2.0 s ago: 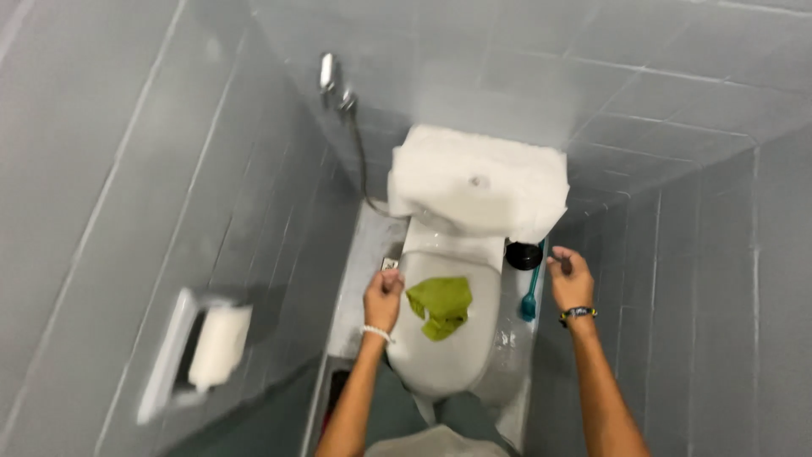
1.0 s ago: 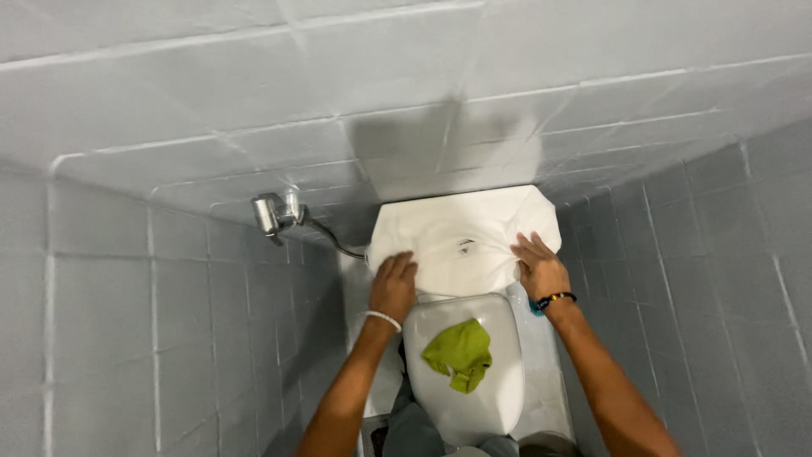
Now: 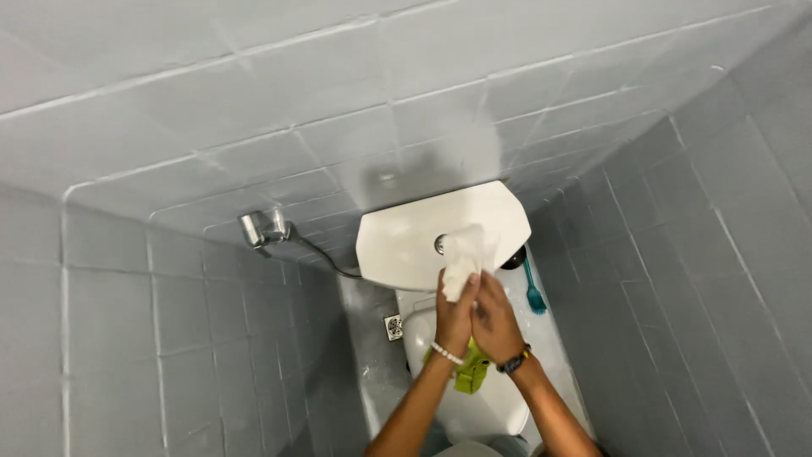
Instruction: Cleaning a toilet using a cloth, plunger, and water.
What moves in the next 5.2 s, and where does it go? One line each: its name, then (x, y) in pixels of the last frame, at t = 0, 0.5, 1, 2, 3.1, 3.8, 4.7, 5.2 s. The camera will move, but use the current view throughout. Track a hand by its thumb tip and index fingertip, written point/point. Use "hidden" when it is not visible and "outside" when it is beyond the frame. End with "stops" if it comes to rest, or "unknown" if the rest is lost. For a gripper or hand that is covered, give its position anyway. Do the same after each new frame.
white tissue paper: (464, 259) (508, 337) (520, 232) (454, 219) (469, 285) (573, 156) (481, 178) (404, 197)
left hand: (471, 280)/(464, 259) (503, 355)/(503, 319) (448, 302)/(445, 301) (459, 308)/(459, 305) (475, 291)/(472, 283) (436, 308)/(437, 301) (404, 343)/(404, 338) (389, 341)/(390, 336)
right hand: (474, 304)/(468, 284) (529, 332)/(502, 325) (513, 247)/(524, 240) (455, 234)/(451, 232) (483, 302)/(487, 265) (573, 159)/(584, 154) (480, 174)/(497, 171) (391, 192)/(405, 189)

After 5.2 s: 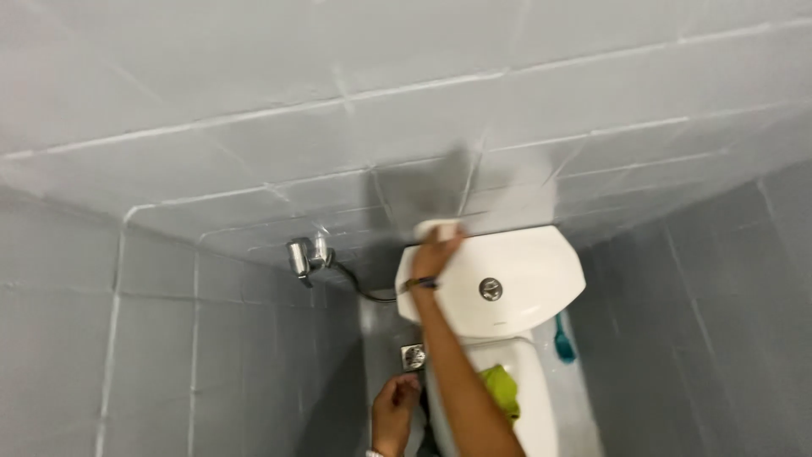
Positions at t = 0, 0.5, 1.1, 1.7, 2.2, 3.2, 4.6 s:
white tissue paper: (438, 230) (514, 224) (448, 217) (404, 229) (446, 380) hidden outside
left hand: (412, 382)/(413, 376) (396, 400)/(395, 394) (405, 399)/(403, 393) (405, 408)/(395, 396) (428, 421)/(422, 415) outside outside
right hand: (426, 226)/(440, 223) (403, 234)/(411, 232) (457, 213)/(465, 211) (402, 241)/(400, 227) (454, 385)/(450, 364) outside outside

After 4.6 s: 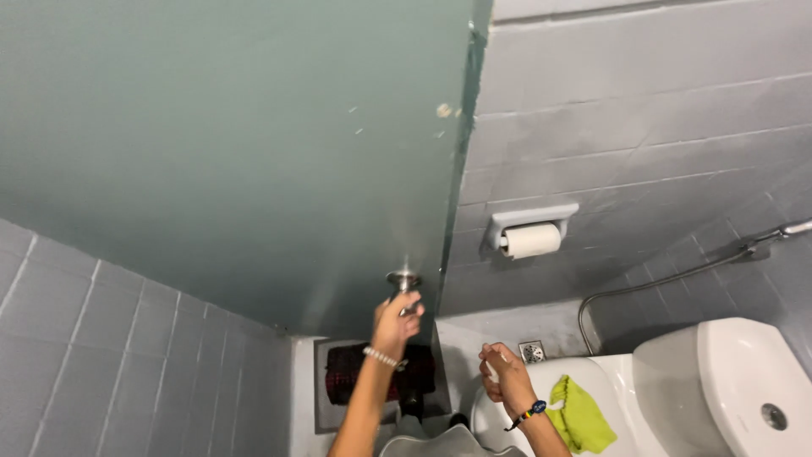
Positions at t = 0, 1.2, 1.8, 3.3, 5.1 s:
white tissue paper: (492, 373) hidden (411, 240) (310, 229) hidden
gray-green door with silver knob: (260, 159) (82, 417) (74, 382) stops
left hand: (410, 295)/(413, 299) (417, 442)/(389, 438) (411, 250)/(401, 239) (312, 221)/(303, 223) unknown
right hand: (488, 348)/(485, 359) (447, 347)/(447, 357) (423, 225)/(397, 209) (325, 222)/(323, 226) unknown

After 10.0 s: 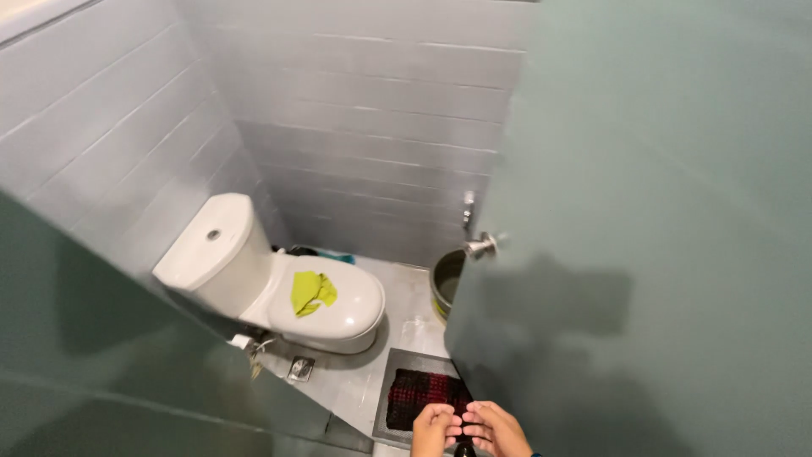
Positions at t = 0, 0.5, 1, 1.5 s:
left hand: (449, 408)/(452, 408) (433, 372)/(436, 372) (363, 319)/(364, 318) (307, 331)/(311, 331)
right hand: (479, 405)/(471, 408) (454, 341)/(448, 348) (376, 291)/(373, 298) (331, 281)/(329, 288)

